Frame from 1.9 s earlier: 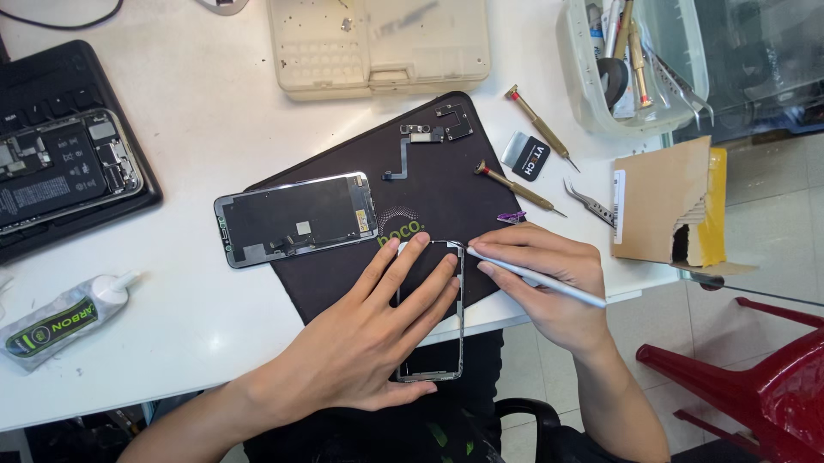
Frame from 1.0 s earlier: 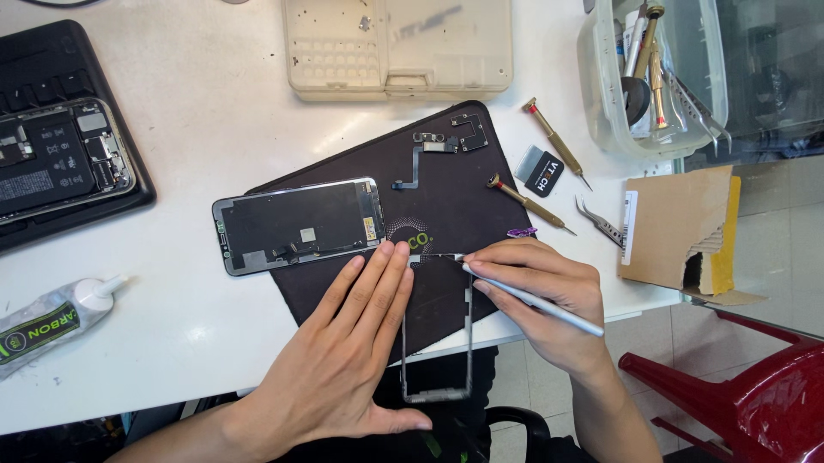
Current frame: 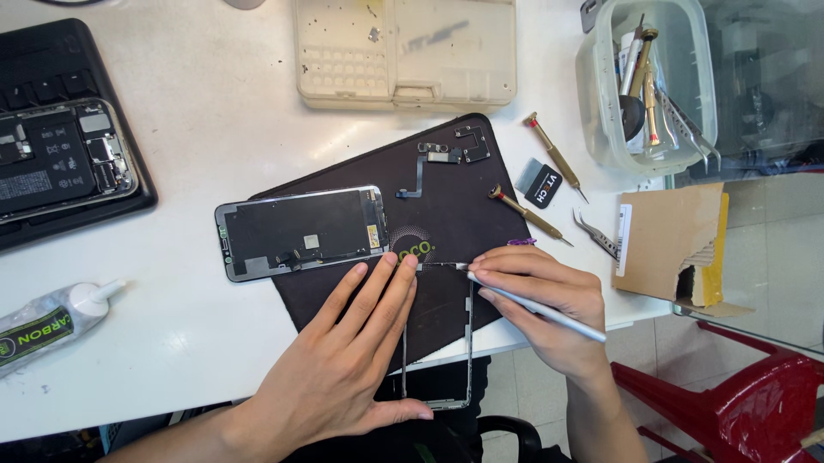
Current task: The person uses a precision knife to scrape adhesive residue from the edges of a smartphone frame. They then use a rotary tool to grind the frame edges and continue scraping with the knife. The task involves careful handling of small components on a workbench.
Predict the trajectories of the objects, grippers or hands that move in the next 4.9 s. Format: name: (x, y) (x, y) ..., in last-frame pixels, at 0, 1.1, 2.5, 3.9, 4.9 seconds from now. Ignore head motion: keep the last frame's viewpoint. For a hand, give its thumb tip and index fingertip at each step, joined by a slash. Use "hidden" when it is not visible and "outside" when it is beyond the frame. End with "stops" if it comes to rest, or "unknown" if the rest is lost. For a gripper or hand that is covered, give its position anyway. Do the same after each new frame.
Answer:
silver precision knife: (530, 304) (530, 302) (527, 295) (511, 305) (524, 302)
left hand: (436, 424)/(400, 287) (433, 419)/(400, 285) (435, 405)/(412, 275) (436, 396)/(406, 281) (436, 391)/(404, 276)

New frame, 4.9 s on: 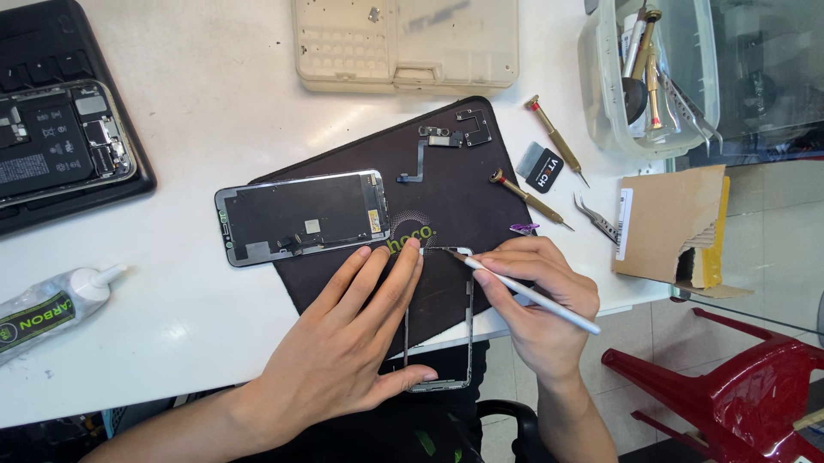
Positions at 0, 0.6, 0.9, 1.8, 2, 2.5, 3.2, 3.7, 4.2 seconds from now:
left hand: (436, 382)/(404, 266) (437, 383)/(404, 265) (437, 383)/(404, 264) (435, 382)/(401, 265) (439, 385)/(404, 263) (428, 410)/(398, 269) (430, 419)/(400, 269) (430, 414)/(398, 269) (431, 412)/(403, 264)

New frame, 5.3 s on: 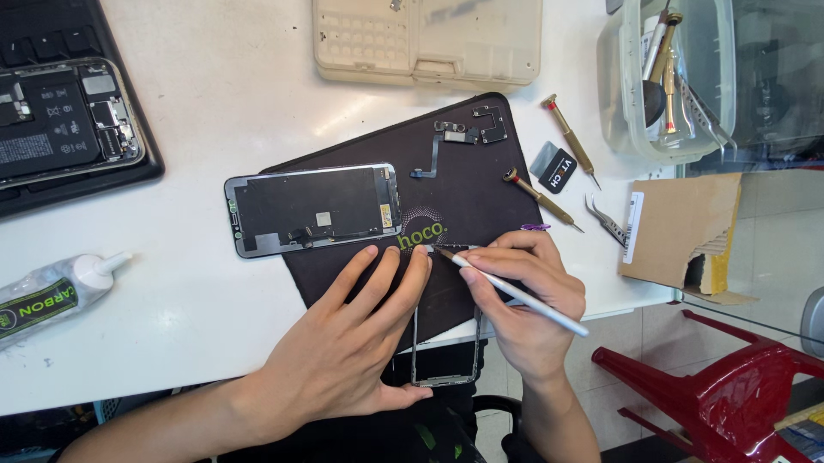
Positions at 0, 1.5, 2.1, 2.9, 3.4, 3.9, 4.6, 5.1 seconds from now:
silver precision knife: (514, 292) (506, 295) (509, 295) (512, 294) (504, 295) (507, 293) (478, 275) (469, 257)
left hand: (431, 401)/(391, 281) (432, 406)/(388, 295) (432, 405)/(395, 289) (431, 410)/(386, 300) (430, 405)/(388, 296) (431, 408)/(393, 292) (427, 398)/(408, 291) (414, 399)/(408, 308)
right hand: (467, 273)/(473, 257) (457, 276)/(461, 260) (459, 273)/(463, 254) (458, 274)/(463, 255) (454, 275)/(458, 255) (456, 273)/(461, 251) (440, 269)/(442, 242) (437, 252)/(439, 236)

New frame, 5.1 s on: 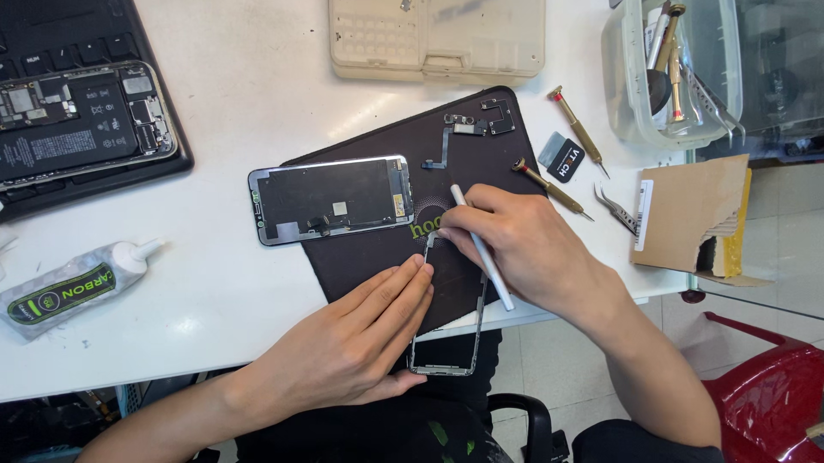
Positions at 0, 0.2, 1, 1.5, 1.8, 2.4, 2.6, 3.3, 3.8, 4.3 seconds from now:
silver precision knife: (479, 244) (474, 245) (580, 289) (517, 282) (543, 298) (505, 313) (489, 317) (485, 325) (479, 326) (475, 319)
thin smartphone bezel frame: (451, 304) (450, 304) (445, 304) (445, 305) (422, 307) (398, 285) (391, 283) stops
left hand: (426, 381)/(421, 294) (427, 381)/(421, 294) (416, 380)/(420, 300) (490, 371)/(425, 270) (433, 354)/(429, 264) (440, 326)/(433, 248) (443, 314)/(438, 252) stops
right hand: (448, 240)/(451, 224) (456, 246)/(460, 229) (537, 280)/(538, 282) (484, 271)/(479, 244) (503, 292)/(503, 259) (481, 295)/(496, 275) (470, 292)/(481, 274) (465, 296)/(472, 281) (461, 297)/(469, 278) (460, 291)/(467, 271)

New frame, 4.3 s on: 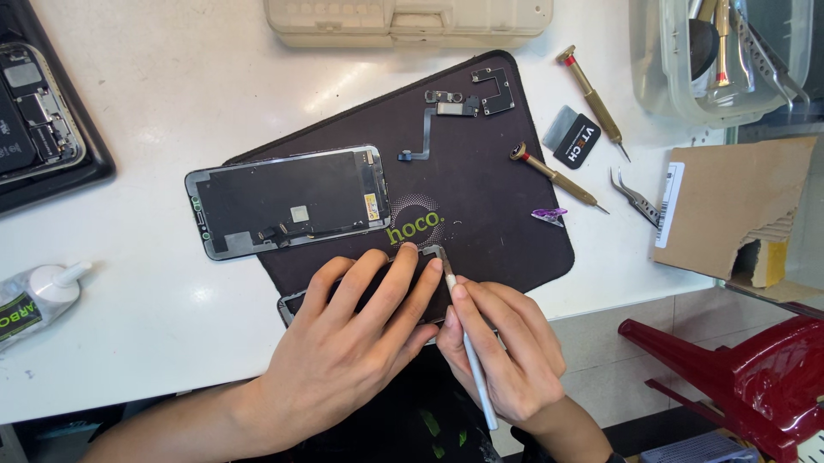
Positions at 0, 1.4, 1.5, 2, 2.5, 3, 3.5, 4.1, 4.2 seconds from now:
silver precision knife: (467, 345) (534, 293) (537, 292) (519, 297) (535, 290) (524, 293) (516, 294) (530, 294) (530, 294)
right hand: (452, 307)/(459, 287) (486, 280)/(477, 253) (484, 277)/(477, 250) (475, 281)/(464, 254) (481, 276)/(467, 248) (469, 279)/(461, 252) (468, 281)/(459, 254) (472, 280)/(461, 251) (477, 278)/(466, 251)

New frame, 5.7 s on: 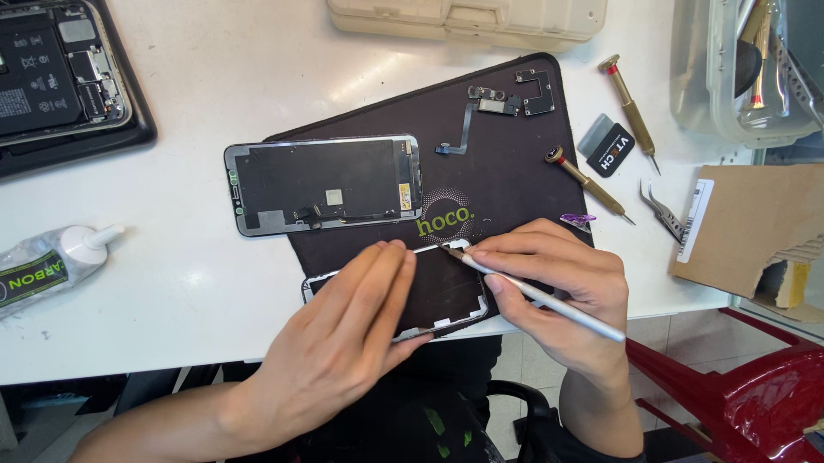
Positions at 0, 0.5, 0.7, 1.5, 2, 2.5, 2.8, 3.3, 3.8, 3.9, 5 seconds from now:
silver precision knife: (537, 295) (519, 296) (530, 295) (530, 295) (522, 298) (521, 291) (550, 284) (546, 281) (545, 281) (543, 279) (551, 275)
right hand: (488, 278)/(483, 253) (471, 280)/(464, 255) (476, 281)/(469, 255) (475, 280)/(467, 254) (476, 281)/(468, 257) (475, 279)/(468, 254) (499, 277)/(494, 252) (496, 274)/(489, 250) (494, 274)/(486, 250) (492, 275)/(484, 250) (500, 269)/(491, 245)

